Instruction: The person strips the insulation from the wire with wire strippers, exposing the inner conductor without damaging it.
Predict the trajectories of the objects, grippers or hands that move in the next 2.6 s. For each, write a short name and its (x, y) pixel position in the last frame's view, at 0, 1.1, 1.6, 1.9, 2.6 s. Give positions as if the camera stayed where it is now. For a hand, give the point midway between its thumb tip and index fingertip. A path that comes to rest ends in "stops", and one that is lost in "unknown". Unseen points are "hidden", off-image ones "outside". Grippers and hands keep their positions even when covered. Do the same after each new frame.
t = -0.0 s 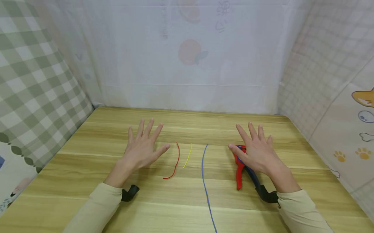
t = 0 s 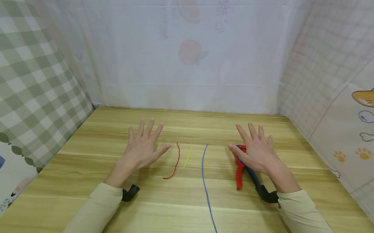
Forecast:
red and blue wire stripper: (241, 162) (241, 162) (246, 157) (252, 147) (244, 151)
long blue wire: (205, 187) (205, 188) (200, 186) (198, 173) (186, 138)

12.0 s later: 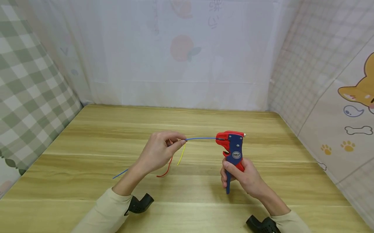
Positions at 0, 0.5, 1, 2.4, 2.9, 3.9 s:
red and blue wire stripper: (236, 155) (236, 155) (237, 154) (238, 153) (236, 154) (243, 150)
long blue wire: (182, 140) (181, 140) (181, 141) (183, 143) (184, 145) (181, 172)
left hand: (189, 142) (189, 143) (189, 143) (189, 145) (189, 149) (194, 153)
right hand: (227, 167) (228, 165) (229, 165) (231, 165) (230, 163) (233, 159)

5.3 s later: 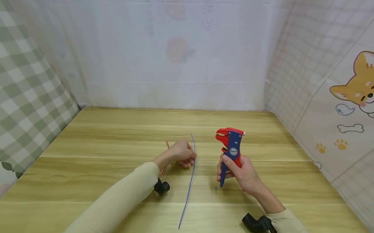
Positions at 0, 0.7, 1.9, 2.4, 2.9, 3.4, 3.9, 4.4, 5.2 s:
red and blue wire stripper: (233, 151) (231, 153) (232, 152) (232, 152) (230, 154) (228, 155) stops
short yellow wire: (174, 164) (174, 164) (186, 147) (190, 138) (188, 142) (185, 140) (185, 136) (187, 140) (187, 142)
left hand: (199, 159) (197, 165) (184, 153) (190, 144) (192, 146) (191, 143) (191, 141) (193, 145) (195, 147)
right hand: (226, 162) (224, 162) (225, 161) (224, 161) (223, 162) (221, 165) stops

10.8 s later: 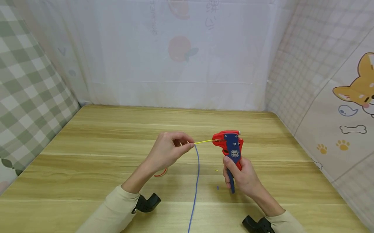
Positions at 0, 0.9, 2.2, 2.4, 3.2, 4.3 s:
short yellow wire: (199, 143) (199, 144) (185, 152) stops
curved red wire: (166, 170) (166, 170) (166, 170) (166, 170) (166, 170) (172, 150)
left hand: (197, 147) (197, 148) (187, 157) (184, 157) (182, 157) (168, 154)

